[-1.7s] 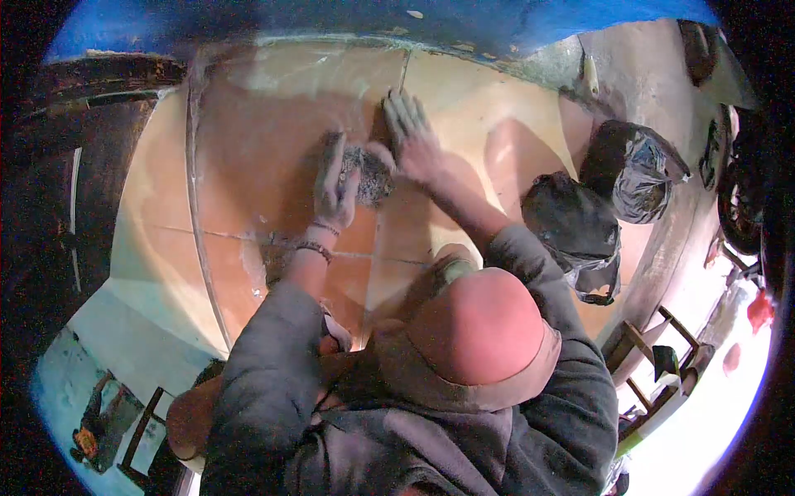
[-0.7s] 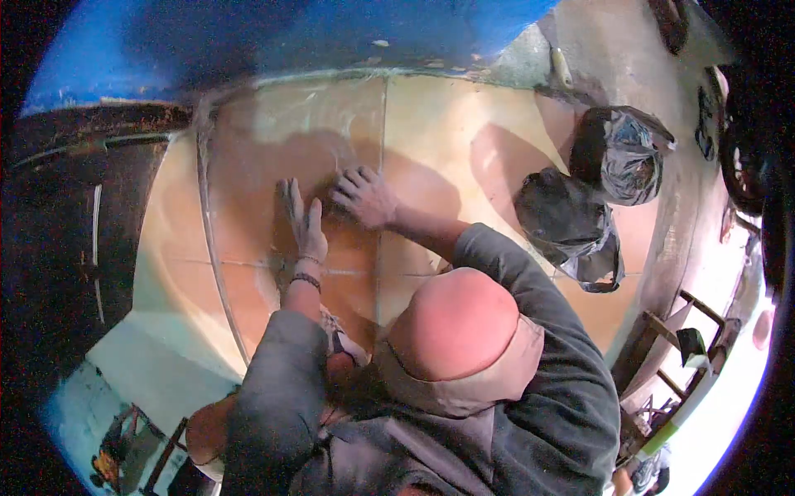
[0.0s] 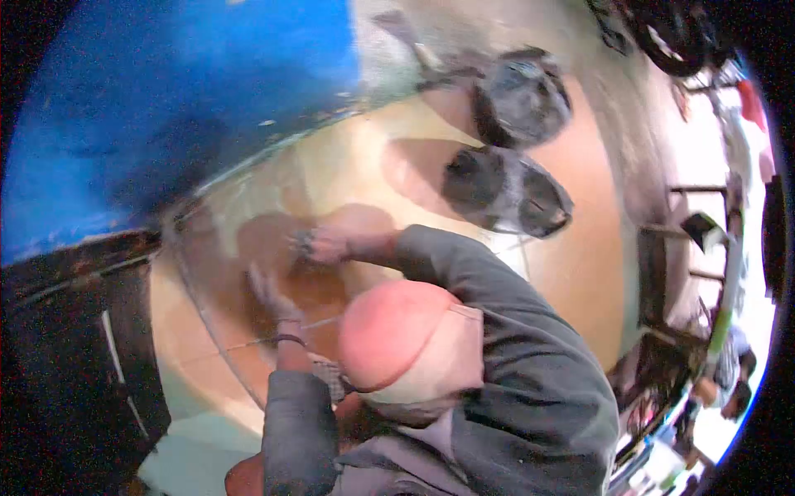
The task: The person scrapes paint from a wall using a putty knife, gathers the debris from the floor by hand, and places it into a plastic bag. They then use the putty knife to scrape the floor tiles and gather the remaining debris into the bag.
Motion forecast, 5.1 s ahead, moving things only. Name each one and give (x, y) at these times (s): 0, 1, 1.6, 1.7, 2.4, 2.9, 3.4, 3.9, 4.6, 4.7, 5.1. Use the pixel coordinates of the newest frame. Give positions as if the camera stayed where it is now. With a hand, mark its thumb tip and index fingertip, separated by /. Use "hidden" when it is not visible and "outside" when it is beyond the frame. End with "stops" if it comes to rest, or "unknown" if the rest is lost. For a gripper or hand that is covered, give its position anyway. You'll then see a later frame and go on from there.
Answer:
putty knife: (412, 41) (412, 41) (415, 52) (415, 56) (444, 243) (440, 247) (411, 255) (382, 263) (340, 255) (338, 249) (295, 221)
pile of paint debris: (296, 242) (322, 244) (322, 251) (315, 250) stops
left hand: (271, 271)/(254, 261) (308, 243)/(290, 233) (392, 251)/(386, 223) (376, 253)/(372, 225) (239, 251)/(245, 223) (259, 252)/(251, 228) (250, 255)/(236, 234) (255, 251)/(238, 232) (295, 259)/(277, 237) (296, 259)/(278, 237) (289, 260)/(273, 239)
right hand: (319, 251)/(314, 245) (550, 166)/(546, 157) (414, 54)/(423, 51) (416, 56)/(419, 58) (501, 250)/(510, 237) (472, 271)/(477, 271) (484, 237)/(491, 237) (414, 288)/(424, 287) (372, 242)/(387, 236) (368, 238)/(383, 231) (335, 223)/(335, 209)

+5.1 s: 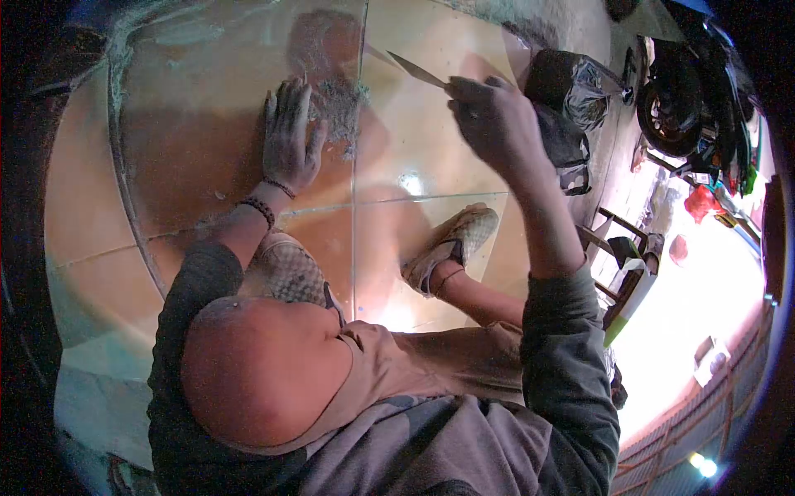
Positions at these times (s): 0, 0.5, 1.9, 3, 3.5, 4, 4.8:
putty knife: (422, 74) (373, 76) (371, 122) (354, 198) (354, 182) (376, 185) (415, 161)
pile of paint debris: (339, 108) (339, 108) (328, 135) (343, 152) (343, 140) (357, 158) (365, 146)
left hand: (323, 117)/(309, 82) (299, 119)/(284, 84) (304, 116)/(291, 84) (344, 137)/(353, 110) (337, 153)/(349, 124) (353, 128)/(363, 101) (307, 159)/(281, 123)
right hand: (453, 103)/(453, 88) (386, 133)/(391, 115) (375, 175)/(382, 168) (383, 232)/(377, 234) (378, 204)/(374, 208) (402, 213)/(398, 211) (447, 183)/(444, 183)

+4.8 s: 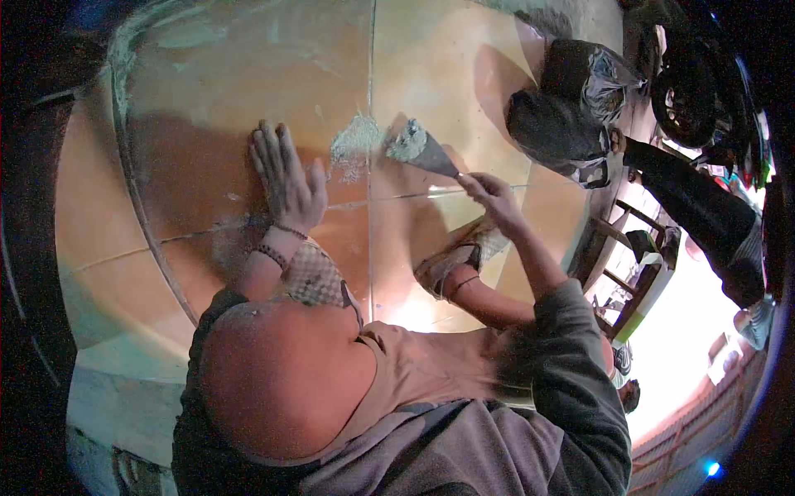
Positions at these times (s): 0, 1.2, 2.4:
putty knife: (431, 156) (418, 147) (609, 173)
left hand: (319, 157)/(290, 121) (331, 142)/(311, 99) (327, 17)/(329, 10)
right hand: (464, 178)/(461, 178) (466, 161)/(459, 157) (626, 209)/(629, 201)

